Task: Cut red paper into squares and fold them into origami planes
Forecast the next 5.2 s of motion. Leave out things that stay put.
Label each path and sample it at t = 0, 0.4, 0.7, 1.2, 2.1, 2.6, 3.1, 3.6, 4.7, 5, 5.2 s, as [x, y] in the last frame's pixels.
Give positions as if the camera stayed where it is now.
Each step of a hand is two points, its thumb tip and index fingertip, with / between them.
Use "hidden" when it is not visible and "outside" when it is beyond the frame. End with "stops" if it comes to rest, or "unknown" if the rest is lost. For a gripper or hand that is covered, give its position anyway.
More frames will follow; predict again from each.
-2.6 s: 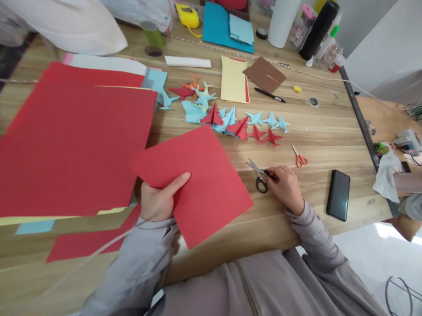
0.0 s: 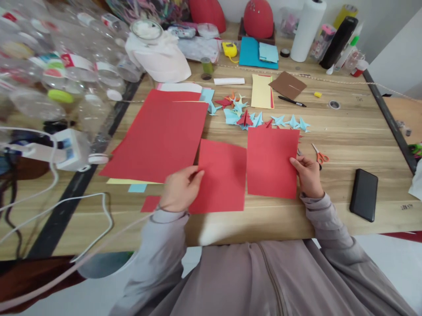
red paper sheet: [272, 162] [267, 173] [265, 177] [267, 169] [266, 174] [267, 174] [265, 174] stops
red paper sheet: [220, 176] [206, 173] stops
left hand: [204, 171]/[203, 172] [232, 178]/[239, 165] [246, 184]/[254, 178] [249, 177]/[245, 174] [271, 190]/[270, 172] [271, 190]/[271, 172] [269, 188]/[269, 172] stops
right hand: [290, 159]/[292, 163] [286, 164]/[288, 170] [293, 172]/[294, 168] [284, 175]/[285, 179] [283, 176]/[284, 169] [283, 176]/[283, 170] [282, 175]/[283, 169] [282, 175]/[282, 169] [285, 174]/[284, 168] stops

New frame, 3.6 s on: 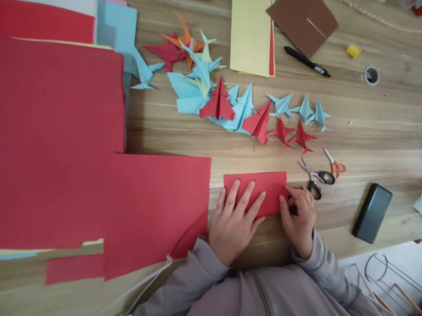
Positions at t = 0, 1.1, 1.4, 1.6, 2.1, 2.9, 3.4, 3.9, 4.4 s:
right hand: [283, 198]/[283, 189] [286, 196]/[287, 187] [288, 194]/[284, 188] [287, 194]/[285, 187] [288, 209]/[290, 201] [287, 202]/[284, 195] [277, 191]/[283, 174] stops

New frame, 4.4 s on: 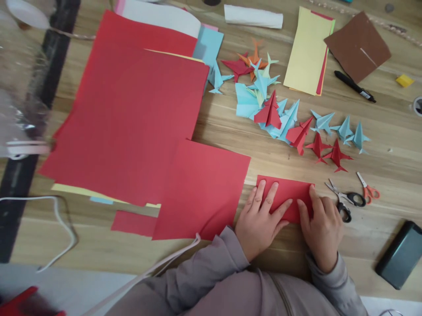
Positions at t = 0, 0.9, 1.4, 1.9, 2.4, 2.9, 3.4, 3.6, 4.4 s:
red paper sheet: [285, 200] [283, 198] [282, 196] [282, 196] [281, 194] [283, 199] [285, 197] [285, 197] [303, 238]
left hand: [287, 222]/[292, 198] [282, 216]/[290, 199] [284, 215]/[292, 196] [278, 222]/[274, 189] [280, 237]/[289, 213] [258, 236]/[258, 209] [276, 236]/[277, 209] [265, 230]/[268, 209] [284, 253]/[279, 204]
right hand: [300, 201]/[309, 187] [293, 201]/[311, 186] [294, 200]/[311, 183] [294, 199]/[312, 183] [294, 199]/[313, 182] [298, 202]/[316, 185] [292, 228]/[289, 217] [308, 230]/[303, 221] [315, 237]/[304, 226]

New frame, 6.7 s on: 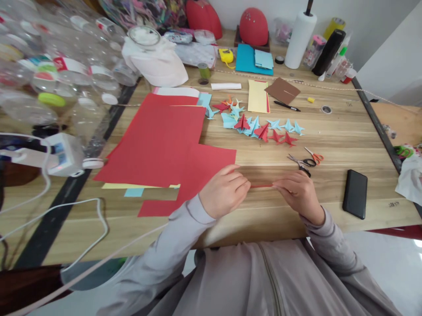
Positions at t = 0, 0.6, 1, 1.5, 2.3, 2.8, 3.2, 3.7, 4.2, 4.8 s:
red paper sheet: [262, 187] [264, 182] [262, 182] [261, 182] [260, 181] [268, 182] [266, 182] [266, 181] [265, 182] [262, 167]
left hand: [247, 187]/[248, 189] [261, 188]/[263, 190] [238, 183]/[249, 185] [249, 185]/[257, 184] [232, 179]/[239, 180] [259, 183]/[265, 184] [258, 187]/[263, 189] [252, 183]/[259, 184] [251, 184]/[256, 185] [261, 169]/[259, 162]
right hand: [276, 184]/[273, 188] [268, 188]/[263, 191] [283, 185]/[280, 188] [272, 187]/[267, 187] [287, 183]/[282, 184] [277, 185]/[273, 184] [273, 189]/[268, 192] [279, 186]/[274, 181] [280, 185]/[275, 187] [286, 173]/[281, 174]

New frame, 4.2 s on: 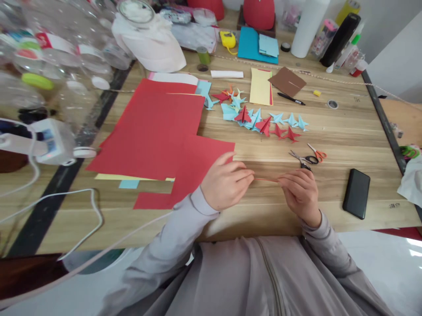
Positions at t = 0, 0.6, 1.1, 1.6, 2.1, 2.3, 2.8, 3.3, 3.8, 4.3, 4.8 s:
red paper sheet: [265, 179] [263, 163] [259, 165] [247, 158] [248, 157] [247, 156] [249, 160] [261, 163] [262, 165] [245, 156] [245, 156]
orange-handled scissors: [318, 154] [318, 154] [318, 154] [318, 154] [321, 154] [324, 156] [278, 179] [277, 181] [277, 183] [276, 186] [276, 182]
left hand: [251, 181]/[256, 182] [262, 166]/[260, 158] [259, 160]/[255, 157] [249, 155]/[244, 150] [246, 153]/[243, 152] [244, 151]/[241, 151] [248, 155]/[247, 155] [259, 161]/[258, 158] [260, 162]/[258, 158] [240, 150]/[240, 149] [240, 150]/[241, 150]
right hand: [281, 183]/[276, 184] [288, 171]/[283, 171] [281, 174]/[278, 175] [325, 155]/[322, 153] [323, 159]/[324, 151] [321, 159]/[323, 155] [279, 181]/[280, 179] [258, 180]/[258, 179] [254, 180]/[258, 169] [287, 189]/[269, 193] [286, 185]/[269, 189]

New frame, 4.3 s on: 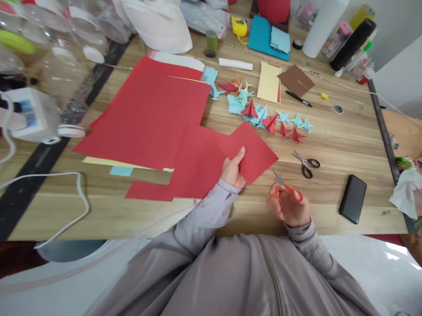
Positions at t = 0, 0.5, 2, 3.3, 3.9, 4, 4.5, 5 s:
orange-handled scissors: [286, 187] [287, 183] [280, 183] [281, 179] [286, 176] stops
left hand: [246, 146]/[245, 145] [246, 147]/[246, 146] [254, 152]/[251, 148] [248, 149]/[247, 152] [245, 148]/[242, 149] [246, 148]/[243, 150] [251, 152]/[248, 154] [256, 156]/[252, 156]
right hand: [293, 191]/[273, 193] [292, 187]/[273, 189] [282, 192]/[266, 183] [288, 180]/[266, 182] [293, 178]/[270, 182] [292, 177]/[269, 183] [292, 178]/[274, 189] [291, 177]/[277, 197]

